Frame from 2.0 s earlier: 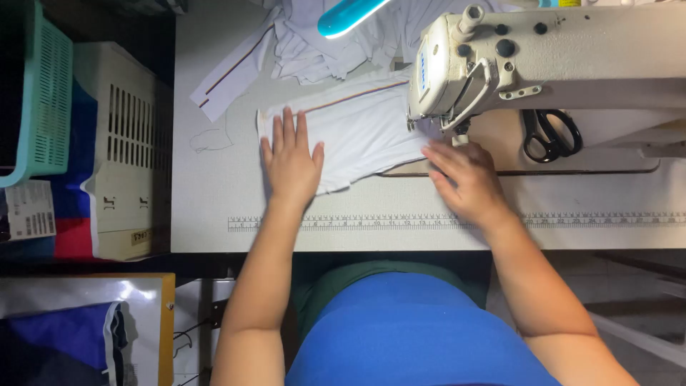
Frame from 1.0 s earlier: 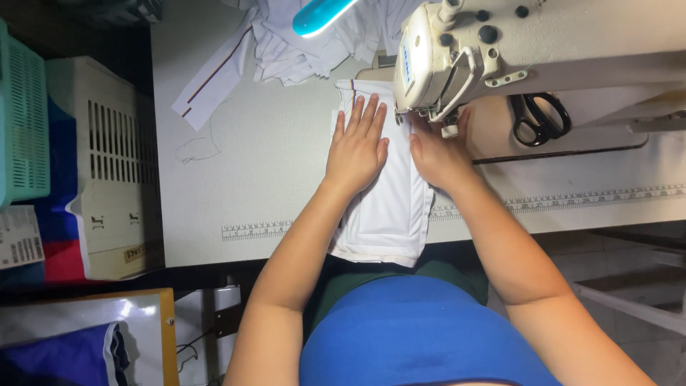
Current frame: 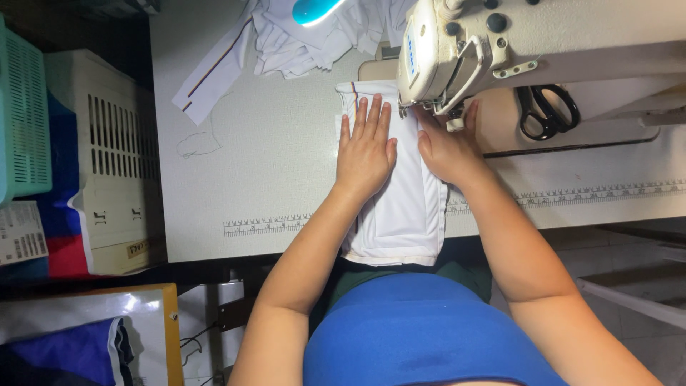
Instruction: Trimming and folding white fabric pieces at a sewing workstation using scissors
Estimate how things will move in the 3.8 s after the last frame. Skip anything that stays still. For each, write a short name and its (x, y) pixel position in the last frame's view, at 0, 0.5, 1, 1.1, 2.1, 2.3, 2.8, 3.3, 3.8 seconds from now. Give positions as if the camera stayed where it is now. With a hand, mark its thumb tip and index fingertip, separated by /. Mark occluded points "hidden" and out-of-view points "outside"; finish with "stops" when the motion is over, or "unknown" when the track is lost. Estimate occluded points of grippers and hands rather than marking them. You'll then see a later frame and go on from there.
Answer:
left hand: (394, 139)/(387, 104) (394, 138)/(387, 105) (393, 142)/(384, 110) (378, 151)/(370, 119) (376, 178)/(370, 144) (383, 193)/(375, 159) (380, 195)/(375, 162) stops
right hand: (417, 135)/(411, 106) (419, 136)/(411, 103) (425, 139)/(418, 106) (433, 161)/(435, 125) (441, 220)/(435, 200) (439, 218)/(440, 195) (436, 220)/(428, 188) (435, 221)/(428, 188) (438, 215)/(429, 183)

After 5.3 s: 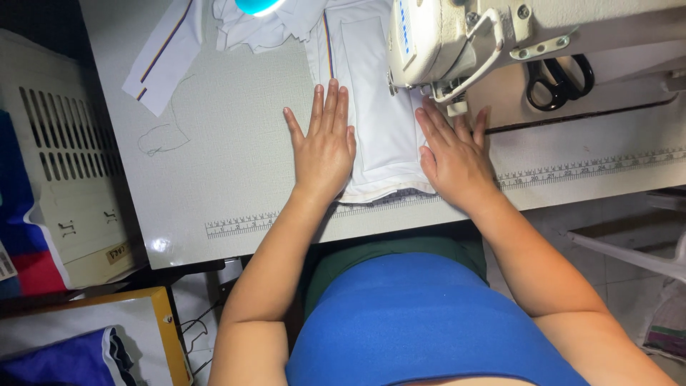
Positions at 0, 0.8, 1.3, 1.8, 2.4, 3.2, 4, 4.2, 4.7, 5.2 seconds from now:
white fabric panel with a colored stripe: (373, 102) (371, 78) (367, 62) (366, 55) (361, 51) (348, 106) (339, 123) (339, 122) (339, 122) (344, 121)
left hand: (350, 128)/(344, 90) (345, 101)/(335, 59) (341, 83)/(331, 39) (339, 75)/(330, 31) (340, 79)/(331, 37) (353, 121)/(333, 137) (353, 129)/(330, 93) (353, 128)/(330, 91) (315, 121)/(295, 91) (278, 118)/(261, 87)
right hand: (425, 150)/(418, 111) (426, 124)/(413, 86) (423, 105)/(456, 66) (422, 98)/(441, 65) (416, 124)/(402, 121) (469, 92)/(462, 96) (411, 118)/(411, 82) (412, 118)/(412, 81) (432, 112)/(450, 103) (436, 114)/(452, 115)

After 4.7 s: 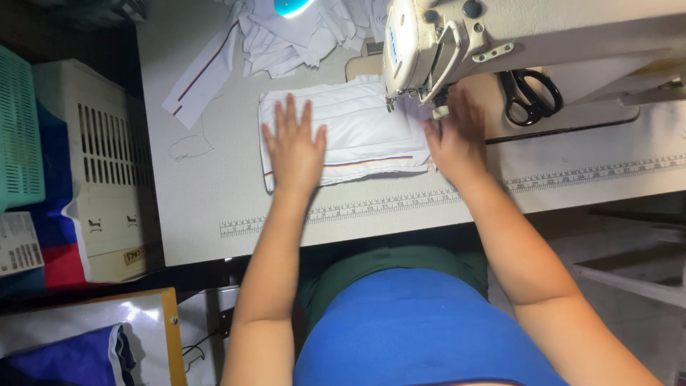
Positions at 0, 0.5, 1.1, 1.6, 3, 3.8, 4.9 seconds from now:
white fabric panel with a colored stripe: (345, 132) (350, 131) (347, 130) (347, 129) (342, 108) (364, 144) (389, 147)
left hand: (324, 129)/(309, 104) (294, 126)/(281, 102) (289, 125)/(280, 99) (290, 124)/(279, 99) (284, 104)/(274, 74) (291, 150)/(276, 168) (382, 131)/(368, 100)
right hand: (425, 123)/(440, 117) (429, 127)/(443, 127) (431, 125)/(446, 121) (427, 123)/(445, 118) (431, 110)/(444, 79) (432, 119)/(447, 108) (406, 123)/(406, 100)

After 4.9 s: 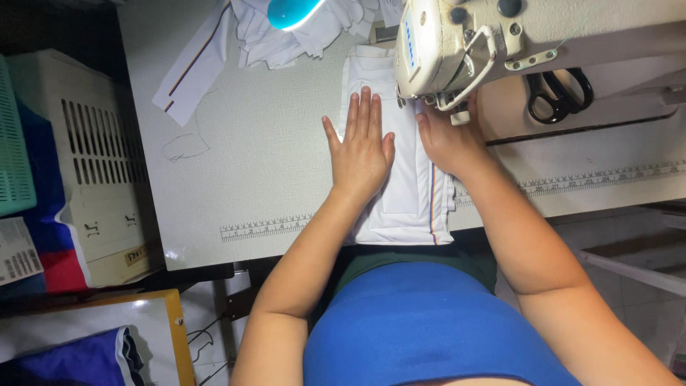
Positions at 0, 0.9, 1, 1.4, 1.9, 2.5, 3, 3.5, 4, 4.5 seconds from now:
left hand: (391, 133)/(376, 98) (393, 138)/(373, 105) (393, 137)/(373, 105) (394, 137)/(373, 105) (395, 137)/(374, 104) (387, 229)/(388, 190) (381, 246)/(390, 221) (376, 234)/(388, 225) stops
right hand: (417, 121)/(418, 94) (418, 118)/(417, 91) (419, 118)/(418, 94) (418, 117)/(418, 90) (415, 117)/(416, 87) (443, 196)/(451, 165) (433, 247)/(423, 210) (447, 229)/(429, 220) stops

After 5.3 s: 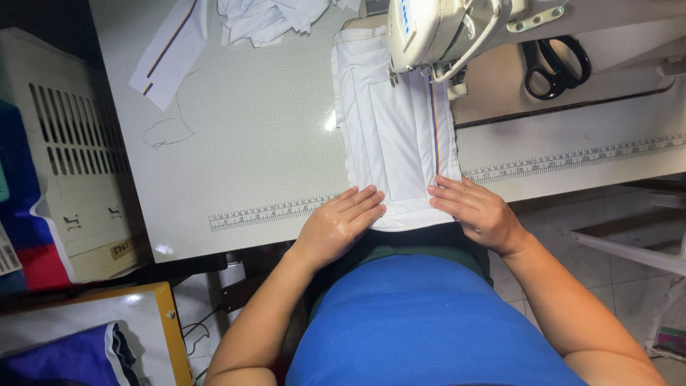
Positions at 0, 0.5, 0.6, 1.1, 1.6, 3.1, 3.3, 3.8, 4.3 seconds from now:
white fabric panel with a colored stripe: (397, 130) (397, 129) (397, 129) (394, 118) (391, 100) (377, 50) (376, 45) (376, 38) (369, 34)
left hand: (373, 217)/(385, 207) (374, 217)/(384, 208) (373, 217)/(384, 208) (369, 207)/(380, 198) (368, 189)/(379, 181) (356, 129)/(366, 121) (355, 122)/(365, 115) (352, 119)/(364, 109) (349, 121)/(361, 110)
right hand: (447, 213)/(429, 203) (446, 212)/(428, 203) (446, 212)/(429, 203) (442, 201)/(426, 192) (443, 181)/(426, 173) (436, 114)/(413, 114) (439, 108)/(412, 107) (438, 105)/(410, 99) (438, 108)/(406, 101)

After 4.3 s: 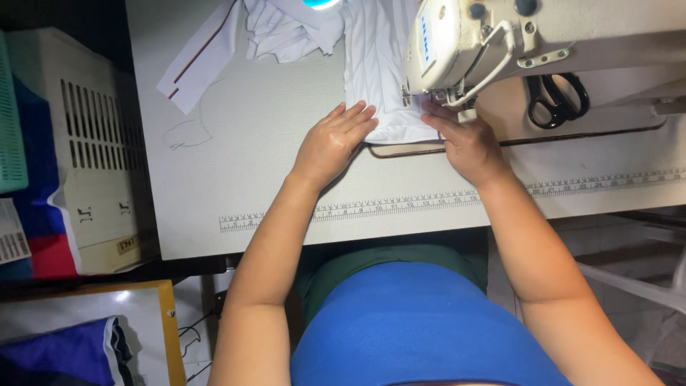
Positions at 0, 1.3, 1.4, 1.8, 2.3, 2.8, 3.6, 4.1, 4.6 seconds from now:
white fabric panel with a colored stripe: (390, 54) (391, 63) (391, 69) (359, 112) (355, 115) stops
left hand: (364, 133)/(377, 123) (361, 40)/(341, 24) (351, 53)/outside (313, 160)/(302, 137) (334, 158)/(334, 124) (329, 159)/(330, 126) (327, 154)/(329, 121) stops
right hand: (449, 126)/(420, 118) (392, 162)/(389, 153) (401, 158)/(394, 154) (457, 123)/(458, 129) (434, 146)/(423, 138) (429, 151)/(422, 146) (425, 150)/(417, 144) (428, 150)/(418, 142) (432, 149)/(419, 142)

